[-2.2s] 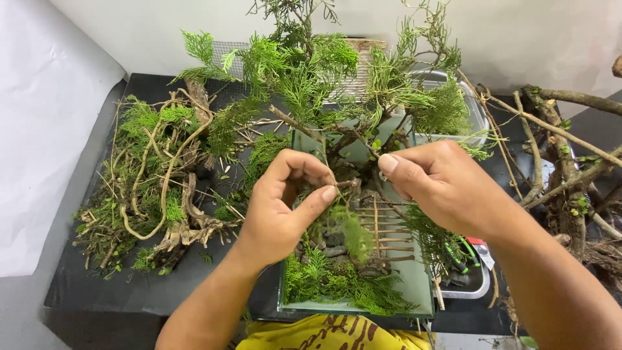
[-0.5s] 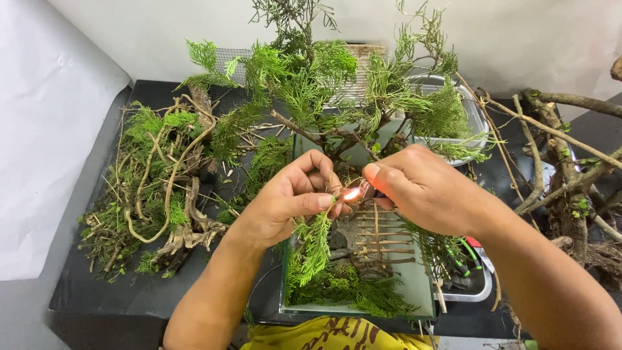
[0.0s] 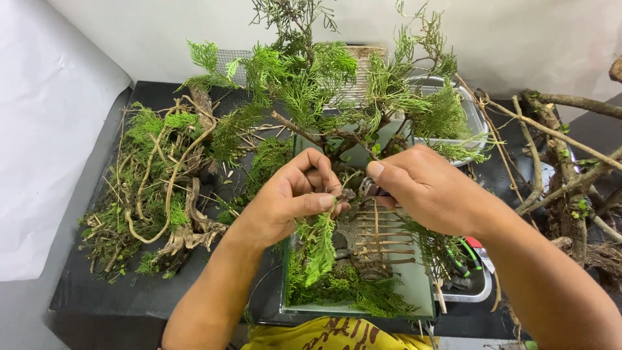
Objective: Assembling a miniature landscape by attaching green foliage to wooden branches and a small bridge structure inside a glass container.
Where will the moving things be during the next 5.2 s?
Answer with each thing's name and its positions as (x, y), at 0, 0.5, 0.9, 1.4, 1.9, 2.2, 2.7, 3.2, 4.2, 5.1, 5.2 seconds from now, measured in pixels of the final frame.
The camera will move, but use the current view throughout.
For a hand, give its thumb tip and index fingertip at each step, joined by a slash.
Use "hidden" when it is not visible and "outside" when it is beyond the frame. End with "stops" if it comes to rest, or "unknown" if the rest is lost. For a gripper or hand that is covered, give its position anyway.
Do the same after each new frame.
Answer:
green foliage sprig on a twig: (322, 228) (330, 225) (334, 206) (333, 204) (338, 205) (339, 208) (330, 200) (293, 129) (310, 86) (314, 60) (315, 63)
blue-purple lighter: (372, 189) (525, 193) (477, 261) hidden hidden hidden hidden hidden hidden hidden hidden
left hand: (333, 199)/(327, 182) (326, 197)/(322, 178) (315, 190)/(302, 174) (316, 193)/(307, 176) (318, 192)/(313, 173) (324, 201)/(317, 173) (328, 195)/(324, 164) (330, 241)/(341, 225) (314, 115)/(285, 130) (324, 85)/(308, 91) (324, 88)/(304, 99)
right hand: (369, 164)/(402, 203) (540, 175)/(503, 175) (464, 246)/(480, 248) (467, 259)/(470, 259) (454, 209)/(463, 197) (349, 171)/(360, 171) (335, 188)/(357, 189) (329, 130)/(345, 147) (331, 119)/(334, 119) (341, 58)/(355, 88) (341, 63)/(354, 89)

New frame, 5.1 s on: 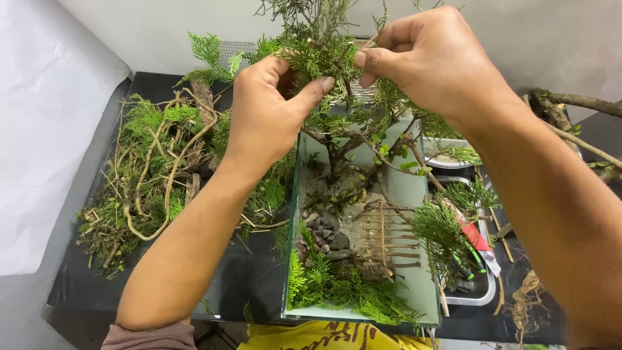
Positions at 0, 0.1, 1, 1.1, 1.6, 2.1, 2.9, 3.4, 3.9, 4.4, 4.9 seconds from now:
green foliage sprig on a twig: (323, 53) (323, 57) (328, 77) (330, 80) (325, 88) (329, 86) (333, 90) stops
left hand: (332, 80)/(315, 86) (332, 83)/(310, 94) (333, 99)/(329, 87) (332, 103)/(326, 90) (326, 114)/(320, 102) (331, 113)/(328, 105) (319, 122)/(329, 106) (318, 122)/(331, 106) (321, 119)/(312, 103) (321, 116)/(326, 100) (320, 118)/(324, 104)
right hand: (351, 52)/(365, 84) (351, 57)/(364, 85) (351, 71)/(360, 77) (361, 59)/(365, 76) (354, 76)/(362, 81) (354, 78)/(361, 89) (359, 88)/(368, 100) (359, 89)/(369, 88) (369, 78)/(388, 31) (358, 88)/(356, 81) (364, 85)/(358, 84)

